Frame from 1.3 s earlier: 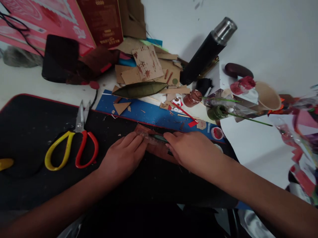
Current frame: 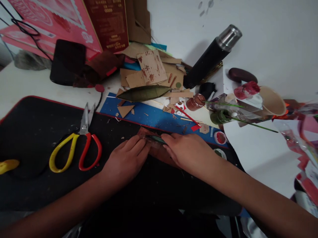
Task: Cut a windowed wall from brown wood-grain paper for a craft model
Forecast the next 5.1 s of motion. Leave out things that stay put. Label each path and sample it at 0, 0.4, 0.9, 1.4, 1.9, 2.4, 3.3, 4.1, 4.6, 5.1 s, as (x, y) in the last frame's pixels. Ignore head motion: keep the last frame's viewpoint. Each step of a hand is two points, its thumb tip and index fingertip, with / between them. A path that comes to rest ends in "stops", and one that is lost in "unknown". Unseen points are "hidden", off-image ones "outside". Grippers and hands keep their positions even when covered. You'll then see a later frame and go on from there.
dark green craft knife: (158, 139) (157, 139) (159, 141) (161, 141) (162, 140) (161, 141) (159, 140) (158, 139) (163, 142) (172, 146)
clear plastic ruler: (155, 143) (154, 143) (156, 144) (156, 144) (157, 144) (156, 145) (156, 144) (155, 143) (158, 145) (161, 148)
right hand: (170, 144)/(166, 142) (169, 145)/(166, 143) (177, 149)/(168, 144) (181, 149)/(169, 144) (178, 148)/(171, 145) (177, 147)/(172, 146) (171, 146)/(167, 143) (177, 147)/(168, 143) (178, 149)/(172, 146) (175, 154)/(173, 144)

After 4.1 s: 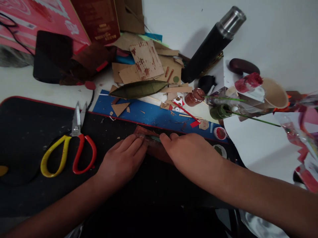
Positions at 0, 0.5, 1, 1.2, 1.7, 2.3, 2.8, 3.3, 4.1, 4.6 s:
brown wood-grain paper piece with window: (156, 145) (157, 146) (157, 146) (155, 144) (154, 143) (155, 142) (155, 140) (152, 128) (157, 137) (146, 125)
dark green craft knife: (156, 138) (160, 141) (170, 144) (169, 144) (168, 143) (164, 152) (172, 150) (176, 148) (175, 148) (172, 147)
clear plastic ruler: (153, 142) (155, 144) (159, 147) (157, 148) (156, 146) (157, 151) (159, 146) (162, 143) (159, 142) (157, 141)
left hand: (142, 150)/(147, 143) (142, 150)/(149, 142) (145, 147)/(147, 140) (144, 149)/(147, 137) (139, 148)/(149, 133) (139, 151)/(146, 134) (139, 151)/(141, 130) (145, 152)/(137, 126) (143, 164)/(148, 153) (150, 154)/(153, 149)
right hand: (175, 145)/(166, 141) (177, 148)/(170, 145) (174, 153)/(171, 142) (170, 158)/(169, 139) (169, 160)/(170, 141) (169, 162)/(172, 150) (174, 157)/(176, 147) (176, 156)/(178, 147) (174, 155)/(176, 146) (172, 154)/(175, 145)

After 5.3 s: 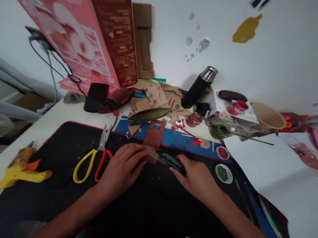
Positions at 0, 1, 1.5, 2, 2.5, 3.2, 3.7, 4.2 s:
dark green craft knife: (172, 161) (168, 155) stops
clear plastic ruler: (161, 159) (156, 154) stops
curled roll of brown paper with red tape: (118, 99) (125, 100) (123, 103) stops
left hand: (143, 159)/(148, 153) (125, 101)/(115, 92) (103, 93)/(88, 84) (109, 94)/(94, 88) (108, 92)/(89, 84) (89, 96)/(88, 92) (114, 126)/(117, 115) (136, 148)/(133, 151)
right hand: (173, 167)/(175, 161) (168, 163)/(170, 157) stops

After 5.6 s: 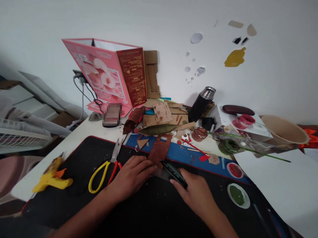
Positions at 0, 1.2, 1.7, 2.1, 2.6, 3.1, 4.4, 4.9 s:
dark green craft knife: (174, 174) (175, 166) (178, 169) stops
clear plastic ruler: (164, 174) (166, 167) stops
left hand: (150, 172)/(156, 167) (144, 169)/(149, 163) (150, 172)/(157, 167) (149, 173)/(156, 166) (150, 173)/(157, 165) (150, 172)/(157, 164) (150, 174)/(158, 165) (149, 175)/(160, 164)
right hand: (173, 179)/(174, 176) (177, 173)/(181, 171) (178, 174)/(179, 168) (179, 174)/(181, 169) stops

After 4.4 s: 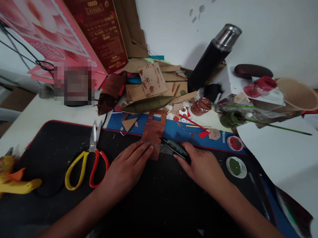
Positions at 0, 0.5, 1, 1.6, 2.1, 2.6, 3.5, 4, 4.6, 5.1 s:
dark green craft knife: (176, 148) (176, 148) (173, 146) (164, 143) (162, 143) (161, 143) (158, 142) (161, 143) stops
right hand: (177, 154)/(180, 149) (177, 154)/(180, 149) (175, 153)/(174, 146) (170, 149)/(169, 144) (169, 149)/(169, 146) (169, 149)/(169, 145) (172, 145)/(169, 143) (174, 147)/(172, 146) (175, 147)/(173, 147) (171, 149)/(172, 147)

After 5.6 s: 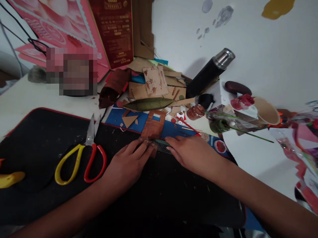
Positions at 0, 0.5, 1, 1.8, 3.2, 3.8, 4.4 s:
dark green craft knife: (161, 142) (162, 143) (161, 142) (169, 140) (164, 143) stops
right hand: (170, 147)/(169, 144) (174, 147)/(171, 146) (173, 146)/(172, 145) (177, 145)/(177, 144) (172, 147)/(173, 146) (173, 146)/(173, 146) (175, 145)/(173, 145)

